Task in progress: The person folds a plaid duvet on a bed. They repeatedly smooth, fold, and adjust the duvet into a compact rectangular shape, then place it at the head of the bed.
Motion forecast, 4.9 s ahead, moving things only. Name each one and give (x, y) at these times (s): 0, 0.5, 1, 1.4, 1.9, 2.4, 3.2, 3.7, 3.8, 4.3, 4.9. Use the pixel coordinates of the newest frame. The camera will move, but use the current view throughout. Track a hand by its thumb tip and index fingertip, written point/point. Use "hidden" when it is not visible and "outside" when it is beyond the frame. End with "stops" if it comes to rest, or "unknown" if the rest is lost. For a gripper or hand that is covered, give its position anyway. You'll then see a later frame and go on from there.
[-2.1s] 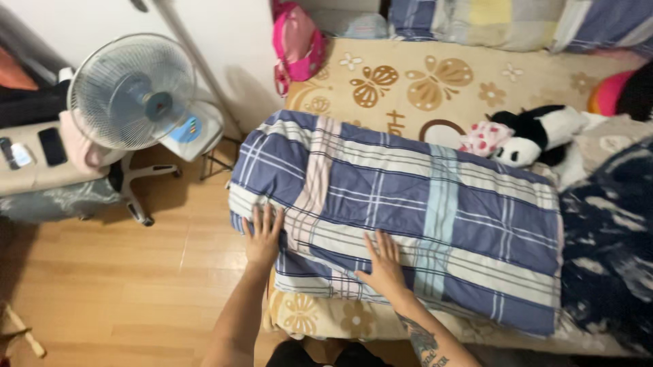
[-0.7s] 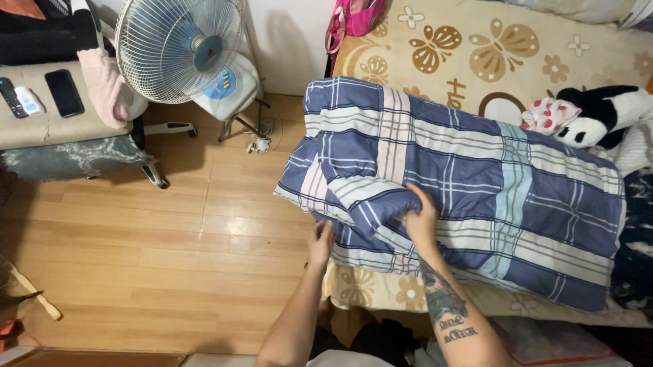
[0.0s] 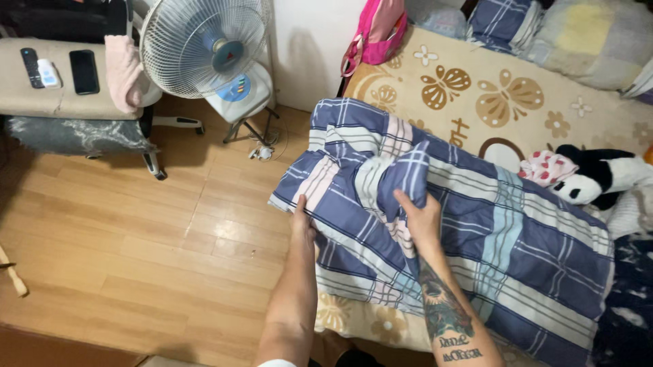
blue plaid duvet: (439, 224) (448, 220) (451, 230) (447, 222) (450, 211) (452, 189) (453, 156) (440, 189) (438, 190) (434, 208) (455, 207)
left hand: (302, 196)/(307, 197) (351, 210)/(335, 197) (356, 208)/(356, 199) (330, 195)/(324, 190) (345, 179)/(326, 161) (363, 127)/(364, 114) (360, 125)/(354, 97) (319, 221)/(315, 219) (309, 212)/(309, 212) (340, 241)/(345, 232) (362, 212)/(369, 214)
right hand: (400, 196)/(402, 197) (497, 150)/(492, 145) (375, 235)/(374, 193) (474, 113)/(483, 94) (515, 120)/(523, 101) (528, 159)/(524, 142) (362, 196)/(363, 174) (395, 203)/(387, 194) (421, 175)/(422, 164) (342, 245)/(357, 211) (526, 210)/(526, 200)

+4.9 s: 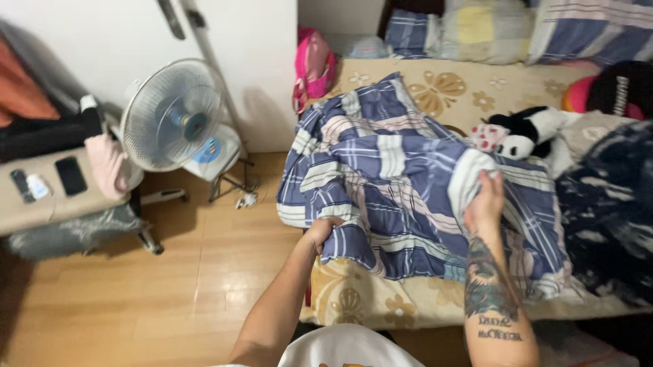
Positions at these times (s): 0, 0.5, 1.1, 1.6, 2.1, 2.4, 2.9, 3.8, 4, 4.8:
blue plaid duvet: (418, 194) (414, 192) (414, 194) (416, 182) (417, 185) (417, 159) (411, 151) (409, 168) (418, 167) (423, 188)
left hand: (343, 222)/(350, 223) (332, 203)/(343, 218) (341, 152)/(337, 161) (329, 125)/(326, 130) (329, 131)/(317, 118) (340, 122)/(331, 109) (367, 115)/(366, 113) (322, 146)/(308, 133) (317, 136)/(311, 137) (295, 227)/(295, 230)
right hand: (475, 179)/(474, 170) (379, 277)/(375, 258) (328, 298)/(322, 293) (314, 253)/(308, 234) (343, 168)/(345, 161) (352, 128)/(353, 119) (369, 111)/(361, 86) (426, 145)/(425, 126) (356, 206)/(352, 191) (430, 212)/(431, 202)

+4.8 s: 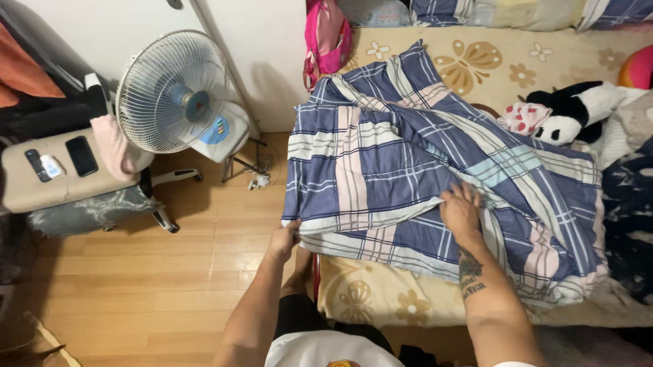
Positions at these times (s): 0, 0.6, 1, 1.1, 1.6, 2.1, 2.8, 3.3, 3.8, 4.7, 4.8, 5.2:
blue plaid duvet: (434, 178) (419, 186) (418, 177) (419, 174) (415, 156) (407, 139) (400, 139) (411, 170) (401, 190) (414, 183) (414, 192) (405, 196)
left hand: (298, 220)/(298, 223) (296, 234)/(274, 208) (329, 249)/(335, 231) (335, 219)/(329, 207) (352, 148)/(345, 106) (355, 155)/(353, 120) (354, 153)/(351, 121) (310, 85)/(328, 98) (249, 198)/(235, 177) (326, 233)/(331, 223) (316, 234)/(323, 223) (311, 247)/(308, 245)
right hand: (441, 204)/(442, 193) (380, 271)/(378, 260) (368, 237)/(369, 218) (364, 225)/(366, 208) (376, 123)/(389, 103) (393, 90)/(408, 72) (400, 68)/(411, 60) (349, 122)/(347, 99) (355, 238)/(352, 199) (444, 245)/(443, 235) (446, 242)/(443, 234) (436, 269)/(432, 266)

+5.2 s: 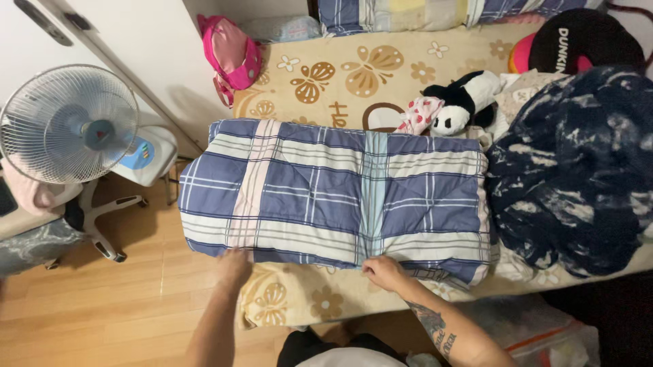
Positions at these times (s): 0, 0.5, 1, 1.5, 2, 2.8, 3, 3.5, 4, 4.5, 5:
blue plaid duvet: (337, 199) (342, 194) (345, 187) (339, 176) (329, 175) (309, 169) (317, 174) (323, 177) (329, 171) (303, 175) (307, 170)
left hand: (247, 257)/(246, 255) (311, 243)/(286, 214) (255, 202)/(242, 201) (251, 195)/(238, 206) (232, 241)/(251, 240) (213, 188)/(230, 183) (232, 178)/(226, 180) (260, 198)/(259, 188) (246, 238)/(254, 243) (232, 243)/(243, 244) (213, 233)/(236, 220)
right hand: (368, 267)/(365, 265) (362, 281)/(361, 260) (314, 233)/(305, 197) (310, 234)/(306, 204) (258, 232)/(249, 204) (234, 193)/(242, 175) (249, 187)/(252, 187) (247, 182)/(252, 171) (258, 203)/(252, 181) (236, 124)/(231, 104) (229, 241)/(217, 199)

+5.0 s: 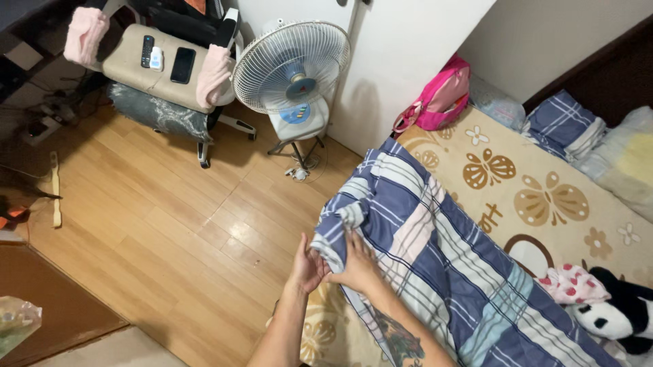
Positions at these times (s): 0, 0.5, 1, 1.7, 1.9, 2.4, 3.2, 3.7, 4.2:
blue plaid duvet: (444, 270) (438, 260) (436, 256) (498, 333) (493, 354) (451, 323) (451, 320) (462, 347) (467, 351)
left hand: (308, 235)/(333, 240) (328, 224)/(332, 238) (332, 203)/(330, 203) (379, 252)/(393, 232) (408, 280)/(400, 246) (287, 209)/(298, 201) outside outside/(410, 355) (355, 334)/(370, 314)
right hand: (328, 268)/(347, 223) (386, 249)/(397, 240) (389, 255)/(393, 249) (386, 293)/(426, 258) (399, 308)/(433, 264) (380, 305)/(417, 274) (494, 340)/(525, 335) outside outside

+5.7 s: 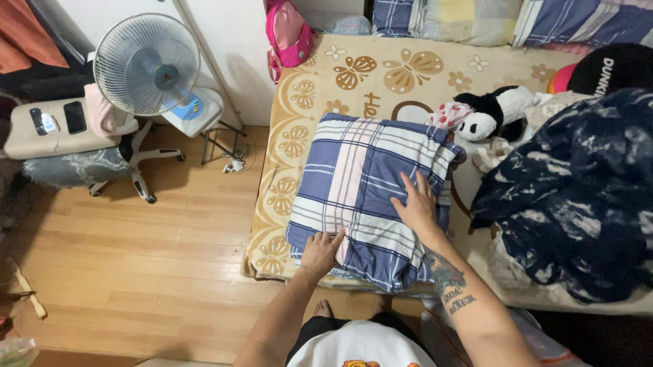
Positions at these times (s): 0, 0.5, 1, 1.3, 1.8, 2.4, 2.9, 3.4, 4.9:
blue plaid duvet: (369, 194) (387, 205) (390, 201) (384, 202) (384, 205) (381, 211) (349, 206) (338, 110) (369, 101)
left hand: (333, 252)/(344, 227) (380, 284)/(380, 245) (421, 280)/(418, 235) (422, 270)/(423, 235) (369, 216)/(337, 198) (390, 204)/(360, 169) (345, 174)/(312, 156) (362, 113)/(332, 62) (337, 167)/(342, 142)
right hand: (393, 200)/(403, 173) (409, 172)/(421, 153) (388, 162)/(393, 139) (387, 170)/(395, 145) (410, 162)/(423, 149) (431, 191)/(441, 199) (379, 184)/(388, 176) (375, 79)/(376, 72) (391, 184)/(392, 173)

